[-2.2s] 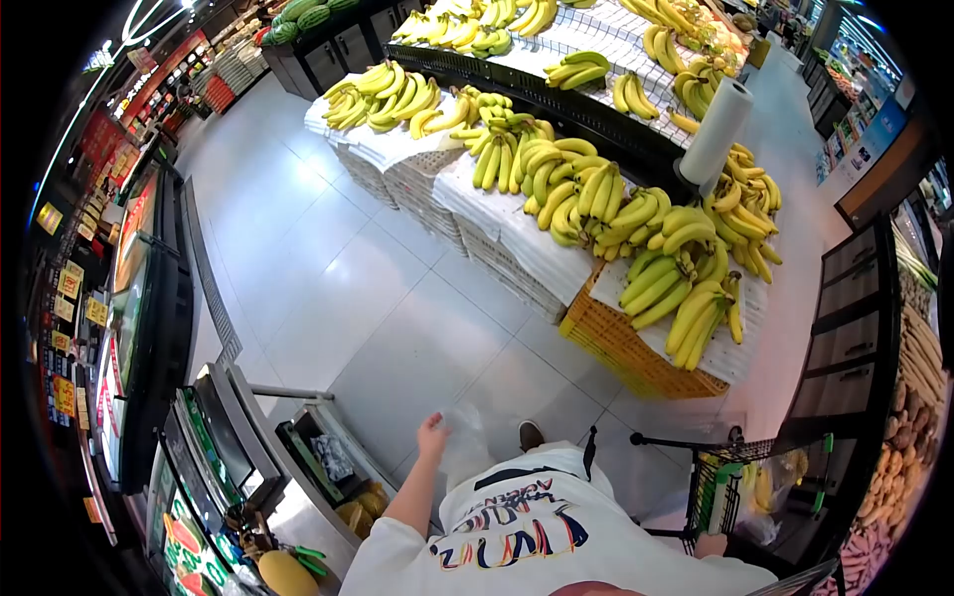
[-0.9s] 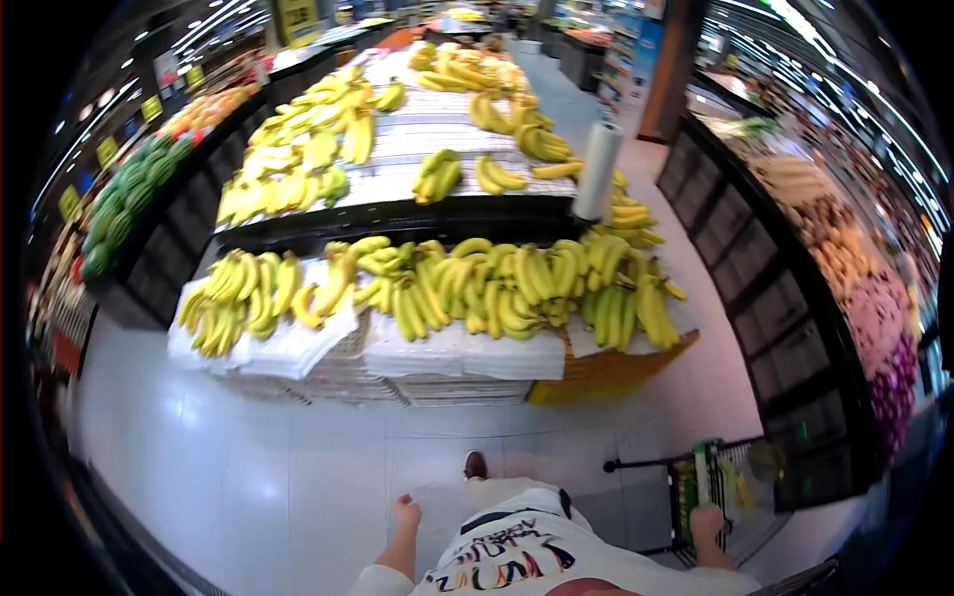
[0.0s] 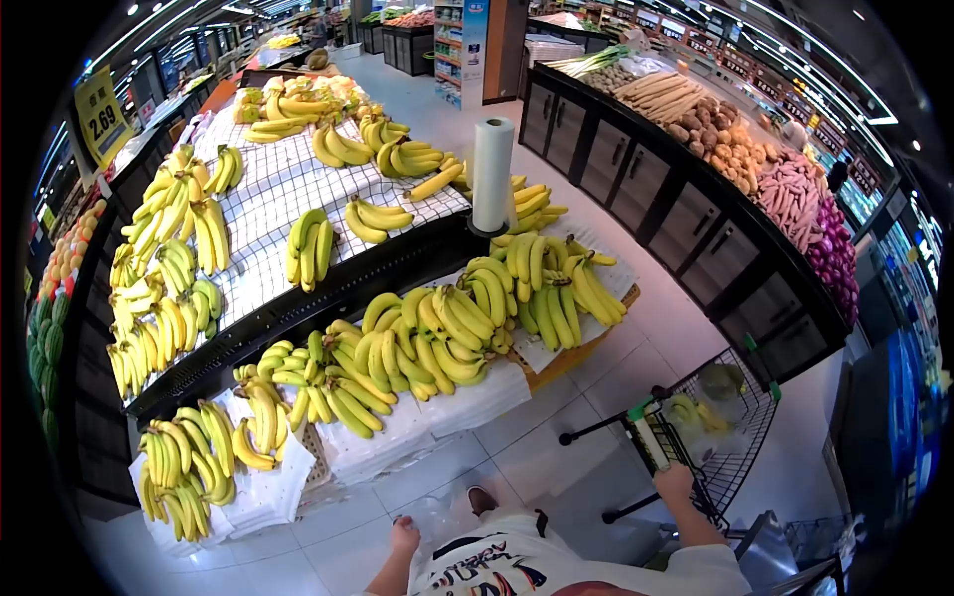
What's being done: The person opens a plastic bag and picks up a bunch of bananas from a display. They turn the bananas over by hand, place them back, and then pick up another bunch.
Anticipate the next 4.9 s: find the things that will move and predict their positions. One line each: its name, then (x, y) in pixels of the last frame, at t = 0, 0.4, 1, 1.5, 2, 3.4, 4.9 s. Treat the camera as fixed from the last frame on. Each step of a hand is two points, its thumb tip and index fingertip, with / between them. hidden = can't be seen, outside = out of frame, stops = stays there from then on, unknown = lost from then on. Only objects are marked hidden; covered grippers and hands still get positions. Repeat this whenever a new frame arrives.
clear plastic bag: (440, 511) (405, 497) (375, 529) (353, 544) outside outside outside
shopping cart with green trim: (704, 425) (667, 435) (606, 441) (588, 461) (583, 504) (571, 512) (571, 512)
left hand: (417, 532)/(413, 522) (376, 516)/(381, 504) (355, 543)/(360, 535) (335, 549)/(338, 543) outside/(341, 591) outside/(225, 589) outside
right hand: (661, 474)/(666, 476) (610, 499)/(621, 496) (533, 519)/(551, 517) (518, 525)/(530, 522) (499, 562)/(519, 560) (268, 583)/(275, 581) outside/(278, 595)

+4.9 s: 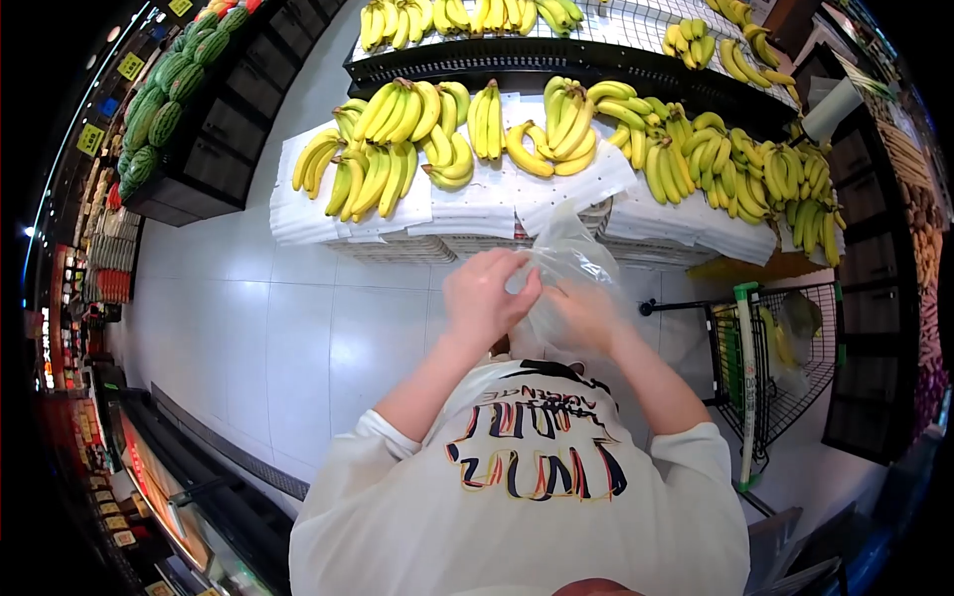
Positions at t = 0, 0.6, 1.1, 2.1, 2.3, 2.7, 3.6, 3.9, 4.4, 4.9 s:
clear plastic bag: (571, 276) (577, 281) (614, 312) (641, 339) (641, 325) (650, 272) (457, 86) (523, 176) (555, 177) (567, 195)
shopping cart with green trim: (775, 358) (775, 358) (790, 365) (775, 363) (772, 357) (764, 337) stops
left hand: (536, 273)/(525, 264) (520, 274)/(539, 246) (563, 287)/(596, 264) (601, 318)/(634, 300) (596, 303)/(631, 282) (595, 254)/(638, 226) (402, 154)/(413, 83) (466, 196)/(493, 155) (511, 201)/(542, 167) (539, 196)/(554, 185)
right hand: (555, 319)/(546, 289) (545, 323)/(542, 304) (740, 381)/(755, 381) (703, 384)/(707, 386) (701, 381)/(706, 382) (712, 327)/(735, 327) (506, 95)/(502, 90) (570, 192)/(570, 188) (684, 251)/(698, 235) (698, 313)/(703, 319)

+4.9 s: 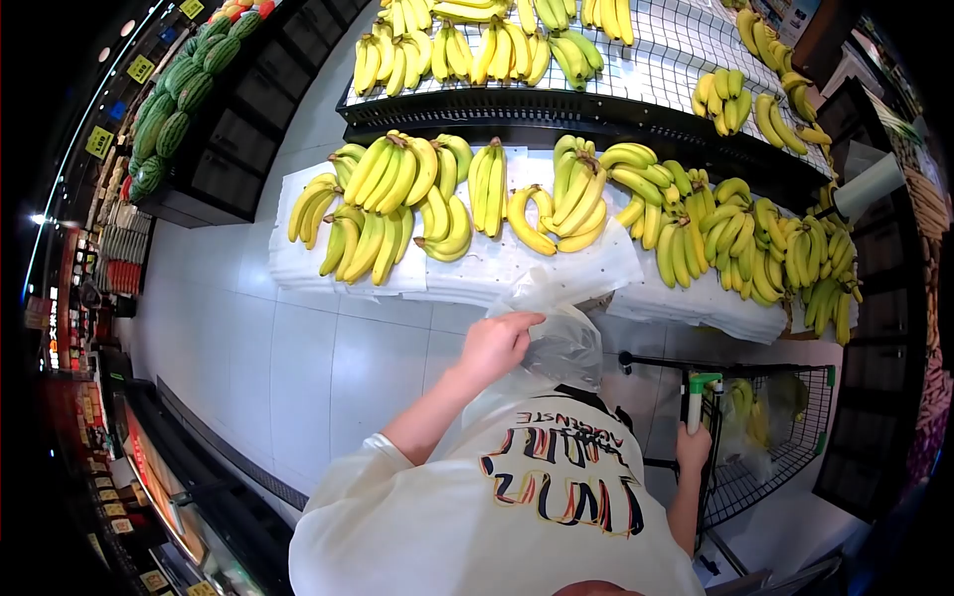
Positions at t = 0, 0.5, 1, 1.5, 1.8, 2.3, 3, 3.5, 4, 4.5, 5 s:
clear plastic bag: (553, 331) (530, 258) (270, 191) (367, 232) (428, 256) (531, 359) (566, 446) (513, 427) (425, 340) (318, 234) (387, 256)
left hand: (522, 330)/(540, 317) (465, 222)/(467, 194) (262, 263)/(227, 228) (397, 270)/(421, 239) (448, 290)/(478, 258) (496, 361)/(522, 310) (525, 477)/(554, 441) (460, 439)/(460, 399) (373, 346)/(390, 322) (269, 297)/(280, 262) (330, 267)/(344, 221)
right hand: (683, 424)/(688, 428) (685, 424)/(688, 429) (685, 425)/(688, 429) (682, 428)/(690, 426) (675, 428)/(680, 429) (673, 426)/(694, 420) (574, 420)/(602, 383) (548, 393)/(547, 388) (465, 322)/(468, 316) (370, 277)/(365, 270) (496, 285)/(495, 304)

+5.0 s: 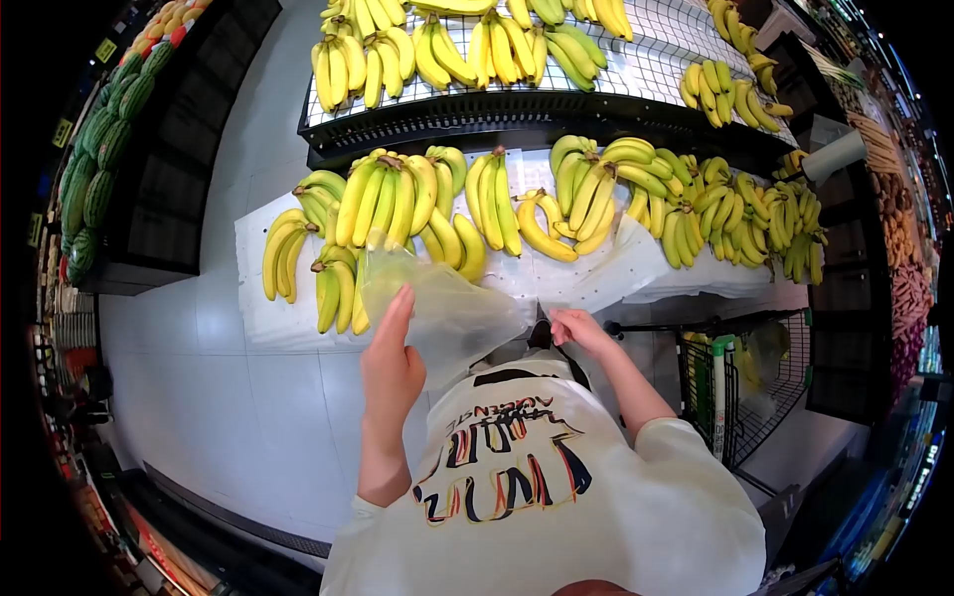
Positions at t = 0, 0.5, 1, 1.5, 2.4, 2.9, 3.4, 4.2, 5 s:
clear plastic bag: (444, 313) (499, 273) (584, 283) (581, 284) (584, 271) (588, 277) (588, 282) (589, 281) (575, 268)
left hand: (398, 350)/(410, 292) (488, 318)/(532, 292) (554, 297)/(583, 276) (533, 301)/(540, 263) (552, 304)/(568, 261) (557, 297)/(570, 259) (556, 307)/(569, 267) (557, 303)/(569, 265) (550, 314)/(560, 273)
right hand: (552, 311)/(554, 330) (601, 374)/(596, 375) (615, 361)/(613, 362) (631, 358)/(623, 357) (626, 334)/(629, 348) (625, 347)/(620, 358) (639, 341)/(633, 354) (637, 349)/(633, 345) (669, 260)/(681, 250)

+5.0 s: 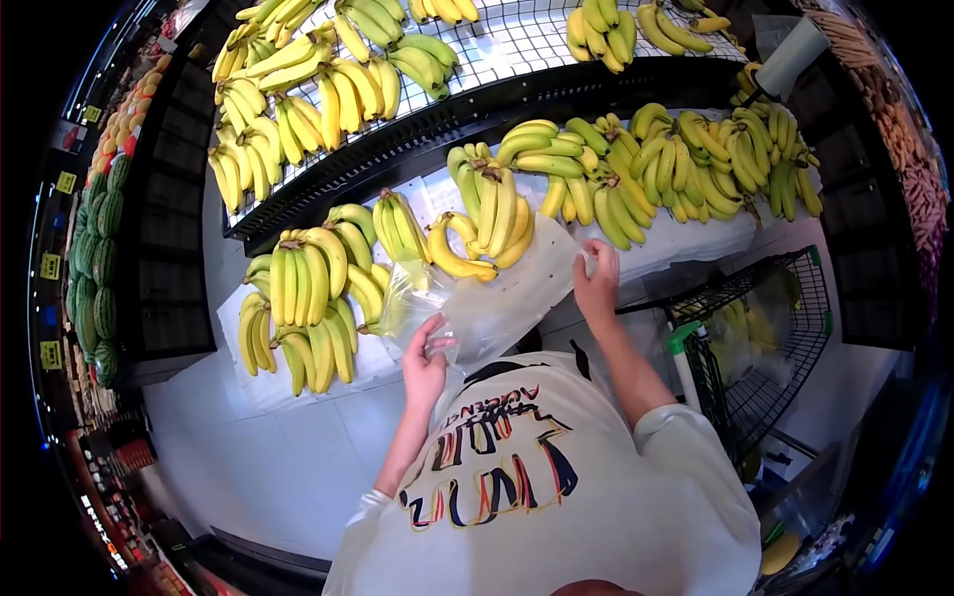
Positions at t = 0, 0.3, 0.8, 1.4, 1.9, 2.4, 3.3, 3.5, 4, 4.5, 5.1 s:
clear plastic bag: (455, 305) (443, 307) (418, 311) (395, 332) (389, 337) (388, 337) (326, 393) (292, 395) (217, 394) (223, 391) (266, 415)
shopping cart with green trim: (748, 340) (748, 340) (748, 340) (748, 340) (748, 340) (749, 332) (734, 347) (730, 355) (702, 370) (712, 355) (712, 355)
left hand: (437, 360)/(437, 316) (421, 371)/(417, 328) (409, 385)/(401, 347) (408, 387)/(401, 350) (404, 392)/(402, 353) (439, 383)/(464, 367) (253, 419)/(251, 412) (233, 432)/(222, 413) (194, 440)/(165, 423) (218, 427)/(185, 408) (255, 442)/(234, 420)
right hand: (579, 260)/(589, 243) (493, 194)/(510, 159) (499, 172)/(503, 159) (484, 180)/(500, 160) (505, 205)/(527, 186) (664, 356)/(687, 326) (638, 375)/(648, 378) (618, 379)/(631, 383) (539, 377)/(551, 367) (372, 358)/(361, 329) (364, 330)/(363, 308)

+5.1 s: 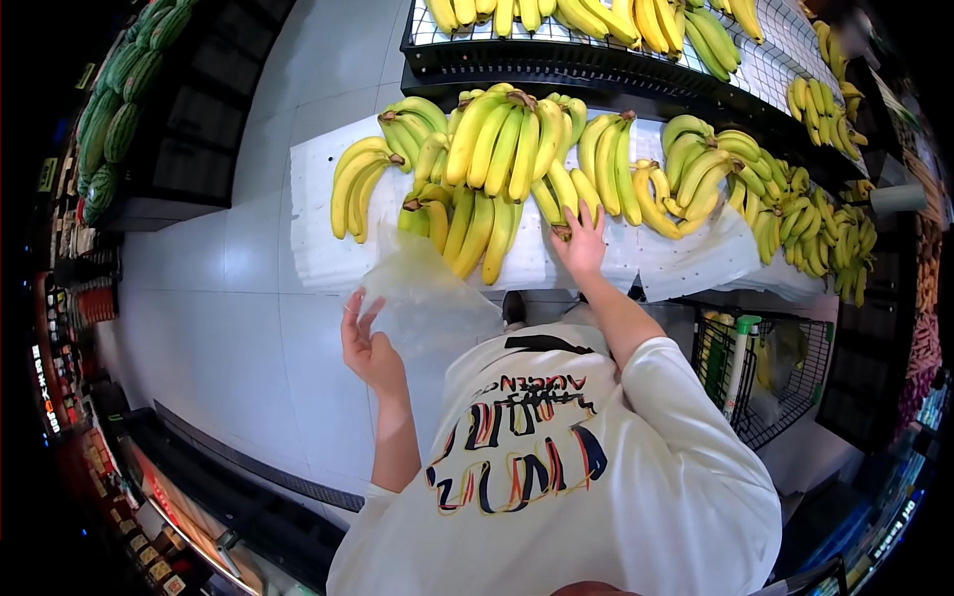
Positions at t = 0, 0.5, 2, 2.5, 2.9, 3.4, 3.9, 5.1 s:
clear plastic bag: (422, 298) (437, 280) (588, 179) (627, 181) (629, 188) (682, 199) stops
yellow-green banana bunch: (566, 201) (584, 225) (739, 295) (742, 282) (745, 267) (743, 247) stops
left hand: (380, 336)/(357, 294) (397, 332)/(379, 288) (655, 191)/(637, 144) (665, 193)/(664, 161) (669, 205)/(658, 175) (732, 214)/(735, 209) (729, 229)/(732, 220) (715, 202)/(755, 215)
right hand: (554, 233)/(566, 211) (599, 239)/(599, 230) (764, 332)/(761, 312) (769, 320)/(766, 300) (779, 304)/(772, 287) (793, 277)/(774, 256) (814, 259)/(792, 229) (785, 312)/(799, 250)

